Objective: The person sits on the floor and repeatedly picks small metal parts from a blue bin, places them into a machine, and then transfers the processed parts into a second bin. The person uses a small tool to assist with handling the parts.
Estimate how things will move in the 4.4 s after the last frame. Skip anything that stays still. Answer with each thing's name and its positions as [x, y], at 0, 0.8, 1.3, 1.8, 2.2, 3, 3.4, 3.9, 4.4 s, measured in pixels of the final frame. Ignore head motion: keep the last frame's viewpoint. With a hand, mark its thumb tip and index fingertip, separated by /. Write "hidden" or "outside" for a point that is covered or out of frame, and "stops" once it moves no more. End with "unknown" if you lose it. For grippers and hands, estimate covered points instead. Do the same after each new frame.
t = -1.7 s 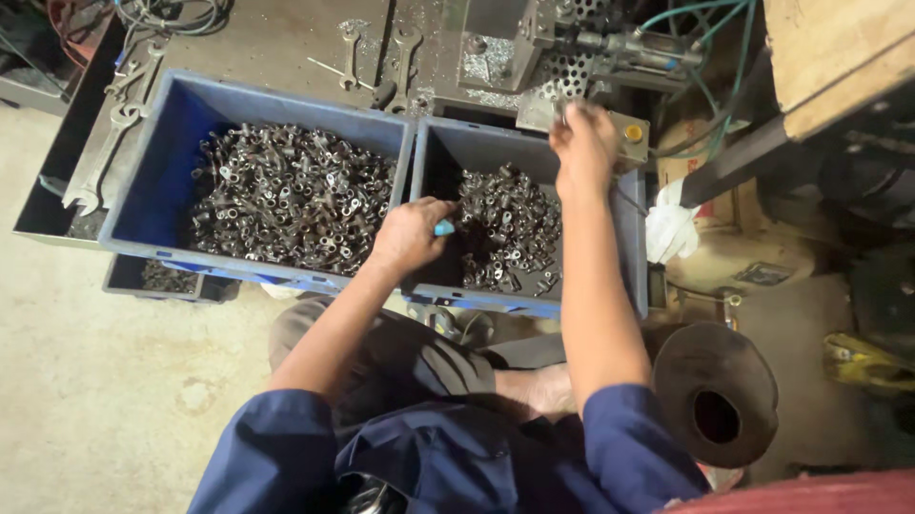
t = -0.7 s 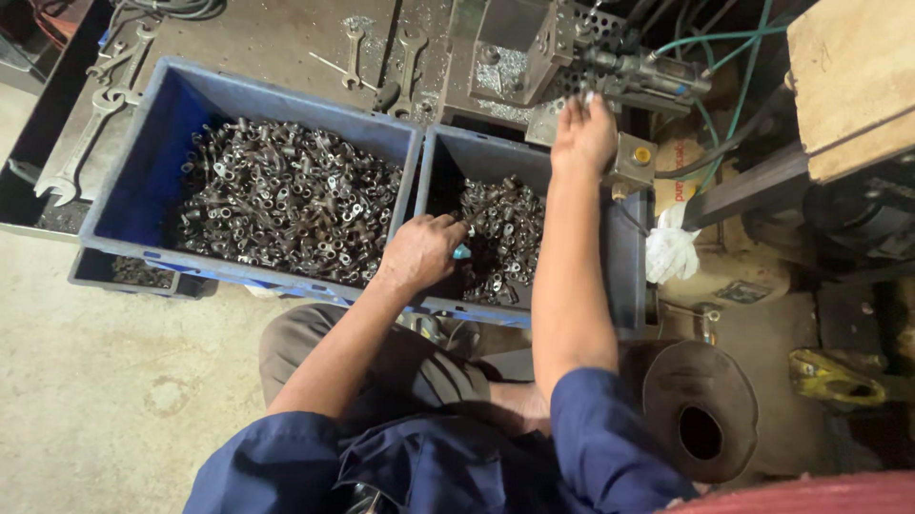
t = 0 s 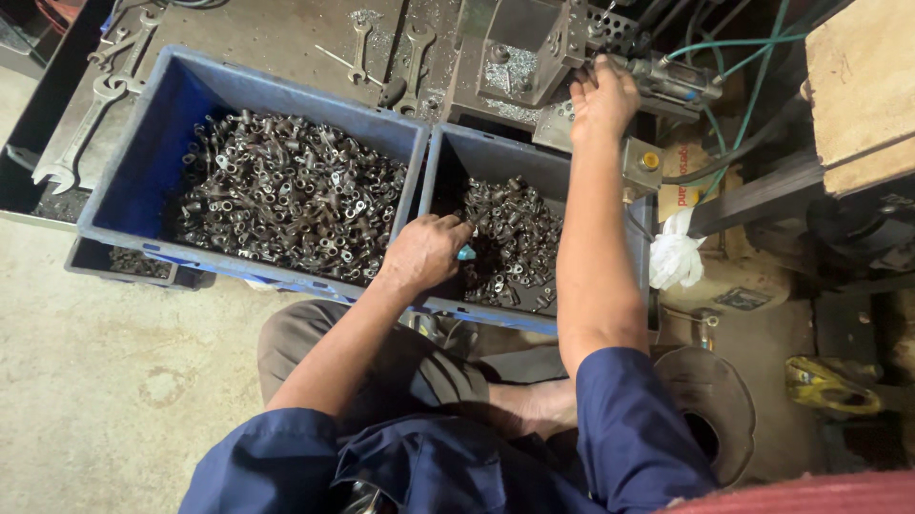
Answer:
thin metal tool with a turquoise handle: [466, 251] [465, 252] [463, 251] [460, 240] [377, 168] [335, 127] [336, 130] [342, 129] [337, 152]
left hand: [451, 260]/[465, 230] [448, 257]/[463, 233] [446, 260]/[460, 236] [451, 251]/[466, 224] [371, 180]/[379, 145] [338, 168]/[334, 157] [350, 178]/[342, 158] [332, 176]/[344, 166] [335, 171]/[330, 164]
right hand: [603, 48]/[604, 50] [622, 180]/[644, 159] outside [646, 320]/[689, 278] [584, 284]/[598, 265] [578, 282]/[590, 267] stops

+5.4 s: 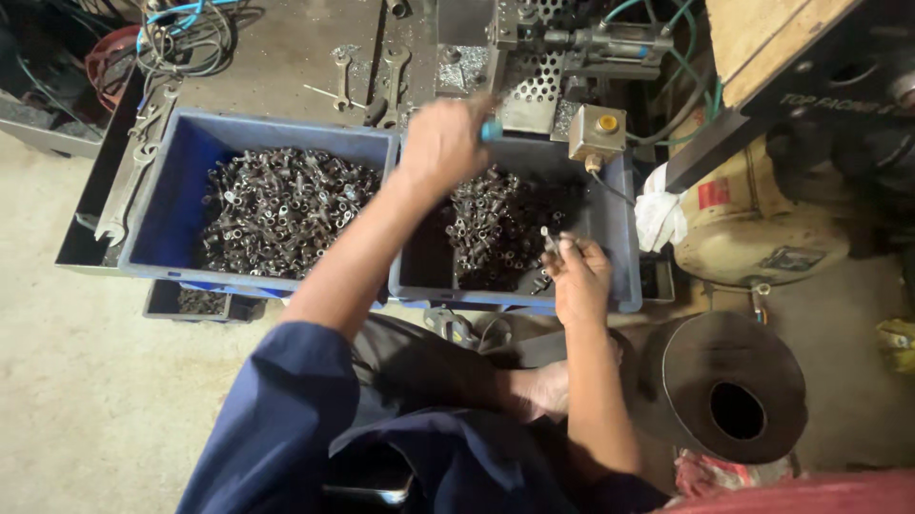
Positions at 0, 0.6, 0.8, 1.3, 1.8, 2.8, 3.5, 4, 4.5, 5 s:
thin metal tool with a turquoise handle: [490, 117] [538, 46] [534, 45] [460, 79] [523, 24] [462, 72] [440, 258] stops
small metal lever part: [552, 246] [540, 249] [540, 248] [563, 238] [567, 243] [562, 248] [537, 49] stops
left hand: [480, 142]/[492, 104] [512, 48]/[509, 43] [508, 51]/[508, 46] [459, 93]/[462, 75] [504, 49]/[506, 37] [472, 86]/[473, 77] [435, 263]/[442, 243] [436, 263]/[445, 235] stops
right hand: [565, 242]/[568, 237] [559, 245]/[549, 243] [558, 245]/[553, 242] [576, 243]/[576, 235] [584, 243]/[579, 240] [580, 245]/[577, 238] [547, 41]/[546, 40] [550, 34]/[550, 36] [541, 34]/[542, 22] [546, 32]/[550, 23]

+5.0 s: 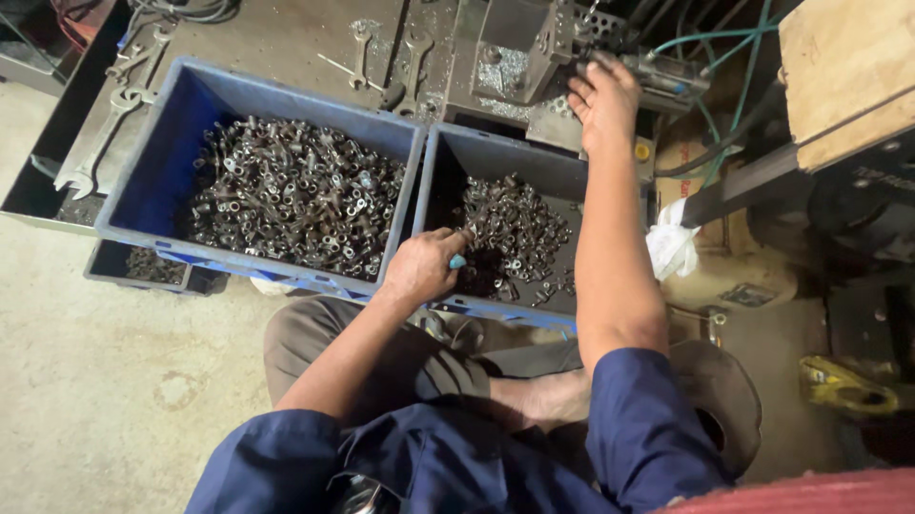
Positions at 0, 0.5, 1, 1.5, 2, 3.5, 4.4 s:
thin metal tool with a turquoise handle: [457, 260] [457, 259] [457, 260] [457, 260] [457, 259] [357, 156] [338, 163]
left hand: [452, 270]/[466, 238] [452, 269]/[468, 237] [451, 266]/[466, 236] [454, 266]/[466, 237] [453, 264]/[465, 239] [348, 187]/[351, 173] [350, 188]/[348, 178]
right hand: [593, 56]/[597, 47] [592, 35]/[595, 38] [595, 30]/[593, 34] [602, 38]/[606, 39] [587, 47]/[590, 42] [576, 279]/[594, 262] [585, 284]/[598, 266]

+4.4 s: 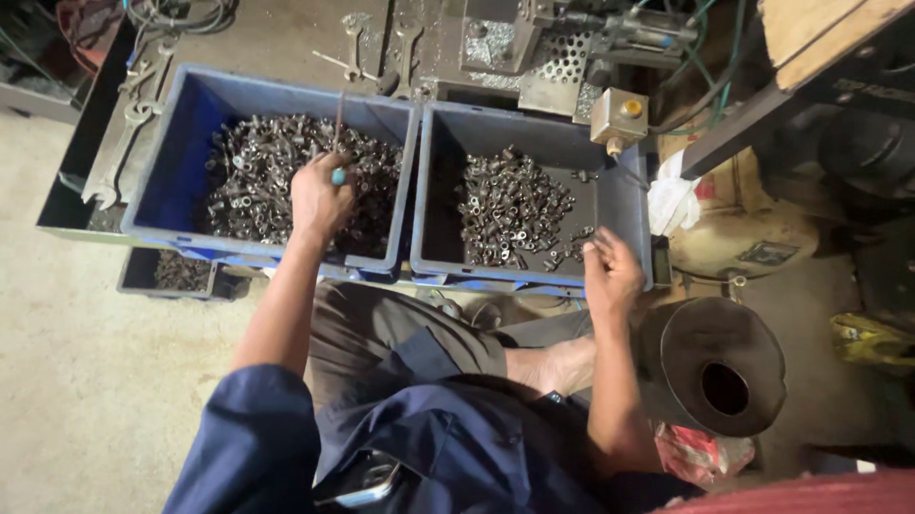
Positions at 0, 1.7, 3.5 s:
thin metal tool with a turquoise handle: [339, 148] [337, 190] [333, 189]
left hand: [353, 171]/[351, 162] [348, 216]/[347, 201] [345, 224]/[344, 199]

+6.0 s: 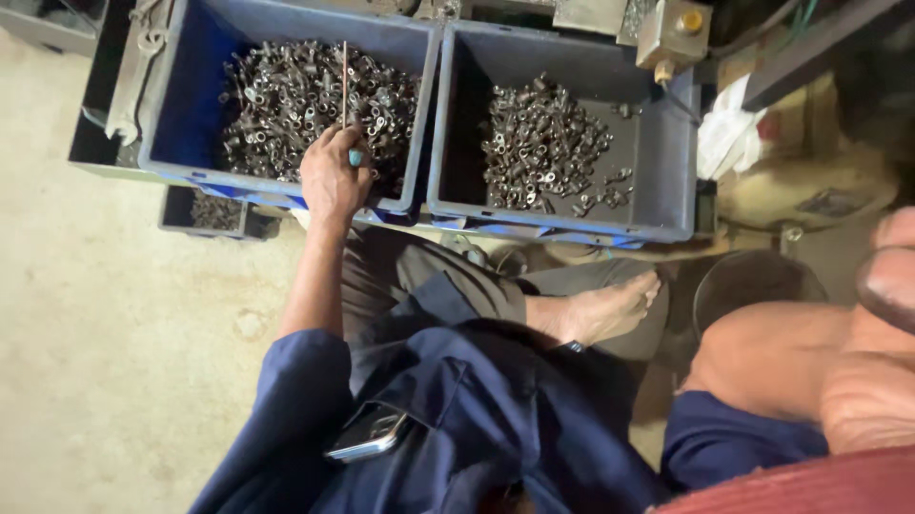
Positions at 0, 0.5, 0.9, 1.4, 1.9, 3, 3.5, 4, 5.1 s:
thin metal tool with a turquoise handle: [346, 117] [346, 126] [348, 118] [349, 124] [346, 127] [322, 71] [327, 56] [411, 115] hidden
small metal lever part: hidden hidden hidden hidden hidden hidden hidden [416, 122] [623, 169]
left hand: [361, 152]/[360, 130] [357, 152]/[356, 129] [362, 147]/[362, 130] [365, 163]/[359, 128] [359, 157]/[359, 136] [325, 102]/[325, 93] [324, 83]/[330, 75] [413, 144]/[416, 117] unknown

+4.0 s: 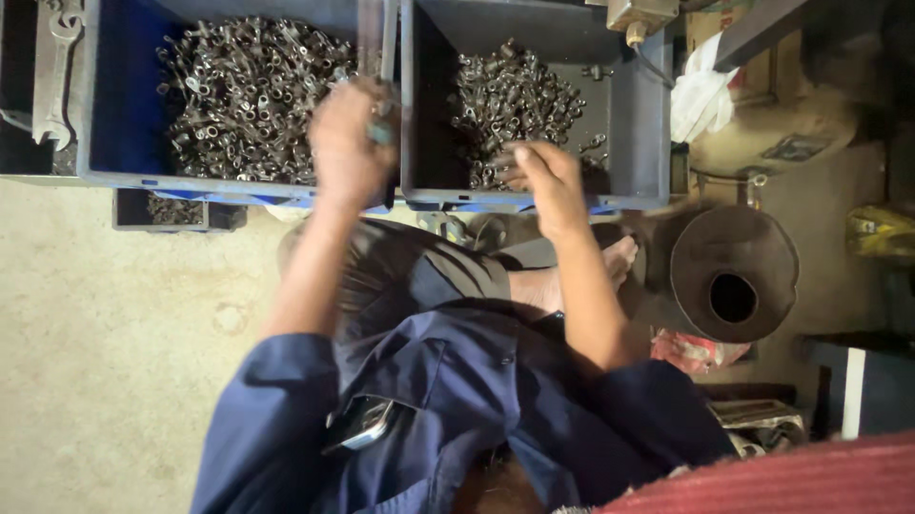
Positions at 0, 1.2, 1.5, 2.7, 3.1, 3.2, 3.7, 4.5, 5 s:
thin metal tool with a turquoise handle: [377, 100] hidden hidden [449, 148] [447, 144] [447, 144] [368, 84] [261, 56] [253, 80]
small metal lever part: [383, 107] [598, 138] [587, 142] hidden hidden hidden hidden hidden hidden
right hand: [525, 150]/[510, 147] [596, 152]/[610, 139] [598, 153]/[601, 145] unknown

